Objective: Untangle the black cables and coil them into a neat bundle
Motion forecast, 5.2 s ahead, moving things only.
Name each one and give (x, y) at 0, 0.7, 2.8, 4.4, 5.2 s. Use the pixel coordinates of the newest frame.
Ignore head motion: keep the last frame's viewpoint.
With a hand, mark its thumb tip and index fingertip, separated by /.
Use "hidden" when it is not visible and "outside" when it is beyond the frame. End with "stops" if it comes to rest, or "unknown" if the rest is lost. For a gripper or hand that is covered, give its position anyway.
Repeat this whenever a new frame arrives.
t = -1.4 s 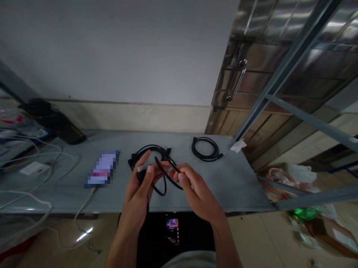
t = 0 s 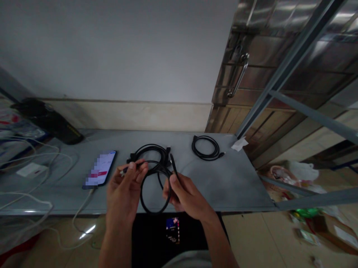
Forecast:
black cable with wide plugs: (156, 186) (161, 195) (154, 169) (151, 166) (148, 170)
thin black cable: (206, 147) (206, 147) (206, 147) (207, 148) (194, 152)
left hand: (137, 163)/(134, 166) (173, 194)/(168, 176) (152, 179)/(151, 175) (156, 174)/(154, 166) (182, 179)/(184, 174)
right hand: (168, 174)/(167, 192) (168, 185)/(178, 208) (156, 181)/(164, 178) (189, 149)/(195, 147) (203, 141)/(201, 151)

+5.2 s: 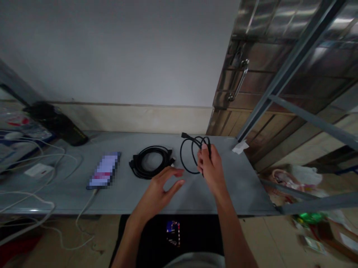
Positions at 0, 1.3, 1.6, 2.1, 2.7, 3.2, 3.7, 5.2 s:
thin black cable: (195, 154) (181, 173) (176, 181) (174, 182) (184, 186) (164, 184) (162, 185) (152, 160)
left hand: (183, 181)/(185, 176) (100, 172)/(117, 165) (55, 185)/(84, 176) (59, 187)/(91, 176) (148, 170)/(156, 160) (150, 166)/(160, 161) (149, 167)/(158, 159) (141, 161)/(137, 156)
right hand: (203, 144)/(201, 153) (265, 165)/(248, 173) (285, 174)/(263, 182) (286, 174)/(258, 178) (258, 177)/(229, 179) (180, 174)/(174, 179) (146, 201)/(151, 181) (149, 188)/(153, 169)

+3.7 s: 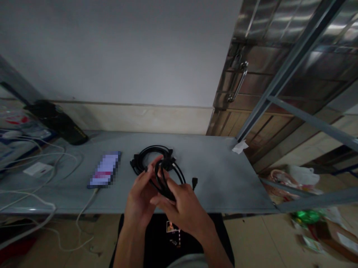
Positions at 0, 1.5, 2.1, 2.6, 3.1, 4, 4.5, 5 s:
thin black cable: (169, 179) (152, 163) hidden hidden hidden hidden hidden hidden
thick coil of black cable: (151, 158) (154, 160) (166, 159) (207, 159) (210, 158) stops
left hand: (153, 164)/(161, 157) (143, 160)/(138, 154) (142, 158)/(143, 155) (146, 160)/(146, 157) (150, 160)/(150, 158) (154, 162)/(153, 158) stops
right hand: (150, 197)/(154, 179) (150, 187)/(155, 168) (163, 176)/(171, 167) (208, 173)/(212, 168) (226, 180)/(233, 170) (228, 179)/(233, 171) (215, 176)/(222, 163) (203, 171)/(210, 166)

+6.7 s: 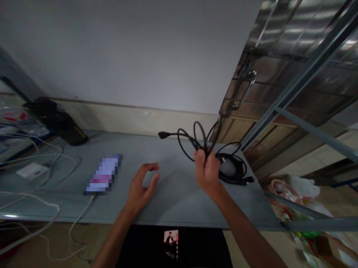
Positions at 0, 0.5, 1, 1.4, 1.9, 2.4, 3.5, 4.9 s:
thin black cable: (199, 141) (169, 149) (172, 145) (181, 150) (182, 150) (165, 152) (170, 157) (170, 161)
left hand: (158, 173)/(158, 166) (165, 146)/(169, 149) (141, 147)/(146, 143) (126, 147)/(127, 144) (129, 146)/(128, 144) (155, 149)/(162, 145) (166, 156)/(168, 153) (164, 153)/(156, 148)
right hand: (197, 152)/(193, 154) (173, 158)/(172, 160) unknown

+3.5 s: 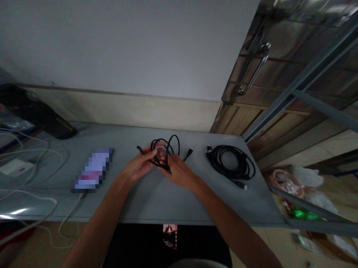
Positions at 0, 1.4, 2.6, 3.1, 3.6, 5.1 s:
thin black cable: (164, 151) (165, 155) (167, 157) (165, 158) (165, 159) (164, 165)
left hand: (158, 152)/(162, 147) (158, 147)/(150, 141) (156, 150)/(160, 148) (157, 145)/(159, 145) (157, 145)/(159, 146) (171, 172)/(180, 157)
right hand: (159, 169)/(159, 163) (155, 173)/(164, 169) (155, 174)/(163, 168) (198, 161)/(200, 153) (224, 171)/(224, 169) (177, 186)/(173, 178)

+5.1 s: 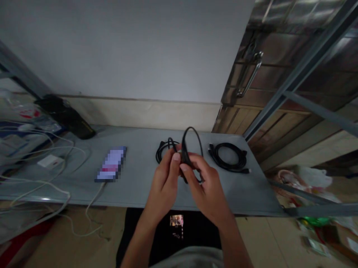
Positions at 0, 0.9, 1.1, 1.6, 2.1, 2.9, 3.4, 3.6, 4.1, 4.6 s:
black cable with wide plugs: (187, 149) (191, 157) (190, 155) (192, 155) (194, 168) (190, 178) (186, 155) (189, 169) (185, 176) (174, 174)
left hand: (180, 155)/(185, 147) (175, 197)/(188, 190) (187, 199)/(196, 184) (189, 203)/(193, 204) (106, 171)/(108, 164) (125, 163)/(127, 159) (89, 174)/(90, 170) (88, 174)/(88, 172) (123, 162)/(127, 163) (166, 168)/(171, 162)
right hand: (184, 164)/(181, 161) (219, 158)/(211, 162) (220, 159)/(211, 164) (222, 160)/(213, 165) (243, 157)/(233, 154) (228, 160)/(226, 161) (280, 164)/(263, 162) (298, 172)/(278, 169) (264, 166)/(249, 165) (198, 175)/(187, 181)

